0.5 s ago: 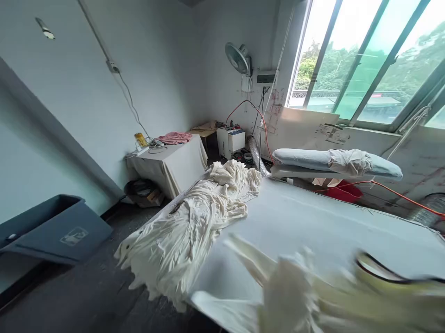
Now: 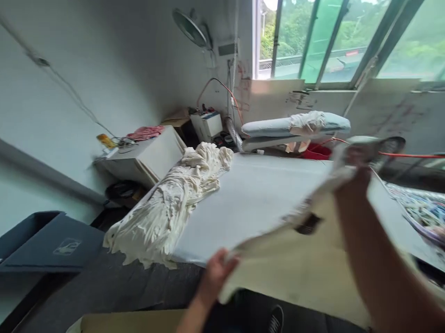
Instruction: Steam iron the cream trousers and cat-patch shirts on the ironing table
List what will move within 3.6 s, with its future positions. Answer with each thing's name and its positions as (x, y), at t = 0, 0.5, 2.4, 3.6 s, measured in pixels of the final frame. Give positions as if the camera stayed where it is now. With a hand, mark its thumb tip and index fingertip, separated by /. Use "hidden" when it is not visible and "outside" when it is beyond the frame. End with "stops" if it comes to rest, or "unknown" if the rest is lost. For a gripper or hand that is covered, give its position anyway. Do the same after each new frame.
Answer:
black steam iron: (431, 273) (431, 273) (431, 273) (391, 270)
cream cat-patch shirt: hidden (221, 223) (207, 202) (229, 228)
right hand: (213, 257)/(210, 256) (283, 246)/(279, 248) (298, 221)/(295, 222) (368, 253)/(369, 253)

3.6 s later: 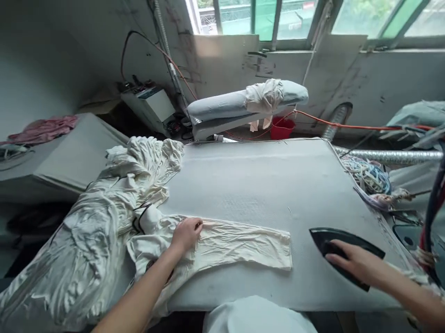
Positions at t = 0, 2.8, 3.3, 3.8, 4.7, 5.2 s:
black steam iron: (346, 253) (364, 244) (364, 244) (364, 244) (364, 244) (309, 257)
cream cat-patch shirt: (184, 252) (236, 226) (235, 181) (237, 210) (242, 209) (240, 214)
left hand: (201, 224)/(202, 224) (176, 192)/(180, 187) (168, 182)/(166, 186) (186, 258)/(179, 262) (235, 263)/(235, 254) (227, 254)/(230, 257)

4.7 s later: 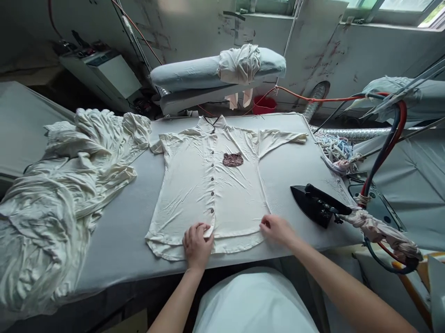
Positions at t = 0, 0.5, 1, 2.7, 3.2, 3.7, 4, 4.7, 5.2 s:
black steam iron: (318, 203) (276, 220) (275, 244) (241, 238) (310, 187) stops
cream cat-patch shirt: (214, 185) (210, 191) (212, 192) (203, 192) (205, 200) (205, 237) (195, 234) (205, 222) (196, 222)
left hand: (208, 235)/(208, 228) (196, 226)/(201, 230) (149, 254)/(150, 254) (140, 238)/(146, 241) (139, 221)/(144, 225) (138, 266)/(143, 261) (152, 205)/(154, 203) (217, 172)/(215, 175) (196, 181)/(189, 185)
right hand: (266, 219)/(266, 222) (256, 230)/(262, 227) (247, 252)/(257, 252) (217, 238)/(223, 238) (259, 209)/(261, 202) (247, 262)/(248, 251) (198, 189)/(193, 180) (253, 196)/(257, 196) (198, 181)/(204, 181)

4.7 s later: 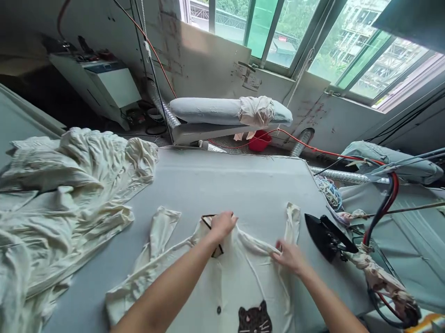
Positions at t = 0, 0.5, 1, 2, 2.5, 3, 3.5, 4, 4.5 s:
black steam iron: (328, 239) (328, 239) (328, 239) (328, 239) (328, 239) (299, 252) (258, 272) (240, 237) (218, 290)
cream cat-patch shirt: (226, 287) (221, 292) (217, 309) (219, 287) (224, 297) (231, 307) (217, 298) (218, 299) (202, 294)
left hand: (239, 218)/(234, 219) (216, 230)/(208, 234) (191, 274)/(203, 260) (190, 236)/(185, 243) (245, 221)/(240, 238) (233, 304)/(238, 285) (244, 224)/(240, 228) (201, 234)/(199, 233) (197, 235)/(198, 236)
right hand: (276, 249)/(279, 248) (221, 230)/(224, 229) (246, 257)/(239, 253) (193, 241)/(198, 248) (260, 255)/(258, 256) unknown

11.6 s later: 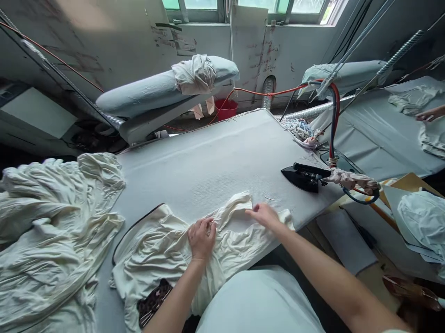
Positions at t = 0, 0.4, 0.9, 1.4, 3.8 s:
black steam iron: (305, 178) (305, 178) (305, 178) (305, 178) (239, 232)
cream cat-patch shirt: (181, 259) (201, 251) (176, 269) (206, 250) (176, 284)
left hand: (214, 224)/(213, 221) (248, 214)/(246, 213) unknown
right hand: (249, 207)/(256, 209) (266, 189)/(265, 188) (286, 213)/(289, 218) (291, 224)/(292, 227) (230, 244)/(237, 237)

